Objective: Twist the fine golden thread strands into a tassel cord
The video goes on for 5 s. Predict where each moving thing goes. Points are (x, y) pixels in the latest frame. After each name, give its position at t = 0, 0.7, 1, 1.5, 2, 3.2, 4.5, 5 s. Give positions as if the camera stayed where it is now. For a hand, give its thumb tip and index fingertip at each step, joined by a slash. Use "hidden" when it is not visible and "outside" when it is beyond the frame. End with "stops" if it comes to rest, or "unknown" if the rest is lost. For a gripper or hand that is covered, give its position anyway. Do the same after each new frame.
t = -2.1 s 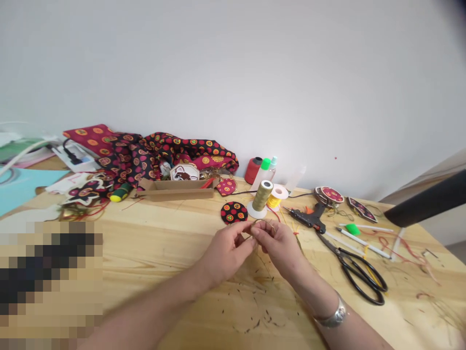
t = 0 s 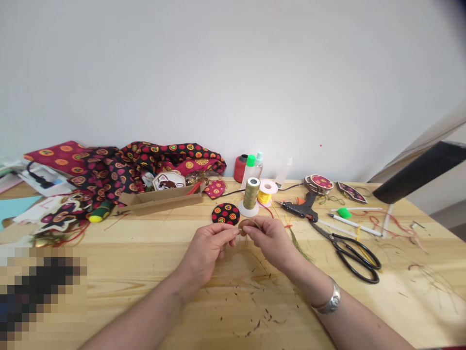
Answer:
golden thread strands: (244, 225) (236, 230) (234, 232) (245, 223) (244, 217) (245, 228) (244, 222) (244, 226)
left hand: (238, 228)/(239, 235) (235, 226)/(235, 231) (233, 227)/(231, 232) (239, 232)/(237, 237) (238, 231)/(235, 234) (243, 237)/(238, 242) (240, 233)/(240, 237) (240, 233)/(240, 238)
right hand: (245, 227)/(241, 233) (238, 241)/(239, 252) (236, 248)/(241, 262) (255, 213)/(249, 229) (260, 207)/(252, 218) (247, 220)/(253, 230) (244, 225)/(235, 235) (243, 236)/(238, 237)

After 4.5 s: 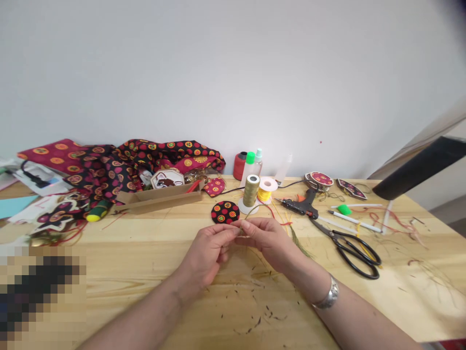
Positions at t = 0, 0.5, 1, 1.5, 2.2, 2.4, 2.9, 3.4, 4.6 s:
left hand: (240, 231)/(239, 235) (240, 231)/(240, 236) (242, 231)/(239, 238) (242, 233)/(243, 237) (243, 233)/(245, 237) (241, 229)/(241, 240) (244, 233)/(246, 238) (241, 230)/(242, 235) (237, 224)/(240, 222)
right hand: (244, 223)/(235, 233) (243, 234)/(238, 235) (245, 230)/(243, 235) (248, 228)/(249, 236) (248, 228)/(247, 236) (247, 228)/(244, 236) (246, 231)/(245, 237) (244, 234)/(240, 236) (250, 226)/(247, 231)

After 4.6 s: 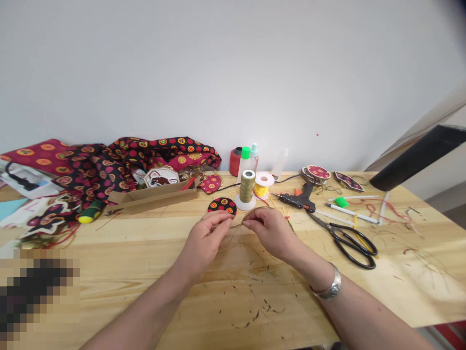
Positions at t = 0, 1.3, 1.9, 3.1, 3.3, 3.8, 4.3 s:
left hand: (233, 220)/(236, 218) (235, 224)/(237, 231) (233, 223)/(235, 231) (237, 227)/(240, 226) (235, 227)/(239, 226) (237, 224)/(239, 225) (240, 229)/(240, 232)

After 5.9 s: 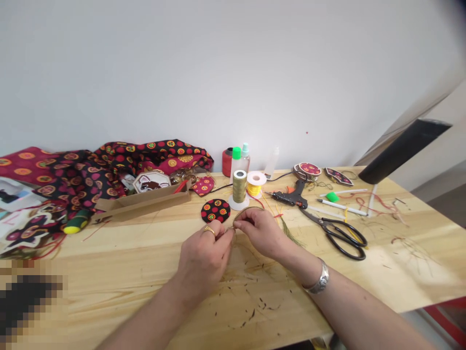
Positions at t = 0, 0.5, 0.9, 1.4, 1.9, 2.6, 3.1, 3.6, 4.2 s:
left hand: (227, 238)/(231, 235) (222, 237)/(232, 228) (216, 223)/(224, 241) (212, 213)/(211, 238) (224, 218)/(214, 231) (230, 234)/(234, 233) (226, 230)/(232, 230) (226, 231)/(233, 232) (229, 230)/(230, 236)

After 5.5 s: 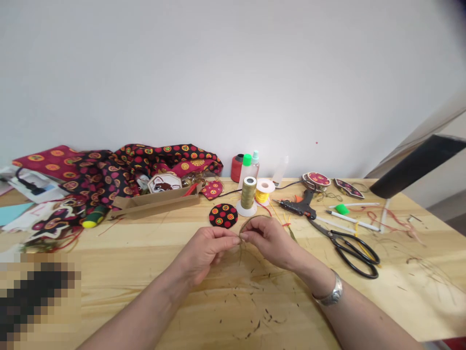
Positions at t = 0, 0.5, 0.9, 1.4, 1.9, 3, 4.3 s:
golden thread strands: (241, 230) (239, 228) (238, 228) (235, 226) (235, 232) (245, 221) (244, 224)
left hand: (240, 239)/(240, 243) (238, 234)/(235, 239) (234, 229)/(234, 233) (234, 229)/(234, 231) (231, 229)/(230, 235) (243, 236)/(244, 248) (243, 237)/(245, 246)
right hand: (244, 234)/(243, 241) (245, 231)/(239, 240) (246, 228)/(245, 239) (239, 252)/(236, 254) (235, 260)/(234, 262) (242, 225)/(244, 233) (243, 226)/(250, 236)

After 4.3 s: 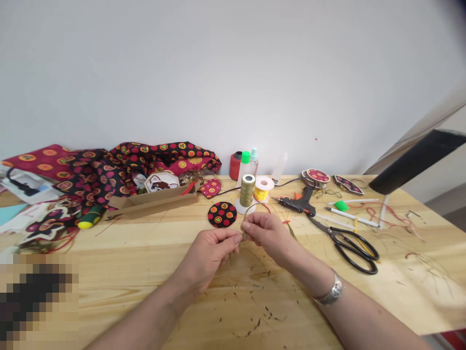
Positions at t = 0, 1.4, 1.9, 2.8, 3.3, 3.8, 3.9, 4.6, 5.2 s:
left hand: (242, 236)/(244, 245) (238, 229)/(239, 246) (237, 229)/(240, 232) (238, 237)/(244, 239) (238, 240)/(247, 239) (226, 225)/(229, 225) (227, 226)/(234, 217) (236, 237)/(244, 227) (239, 236)/(243, 237)

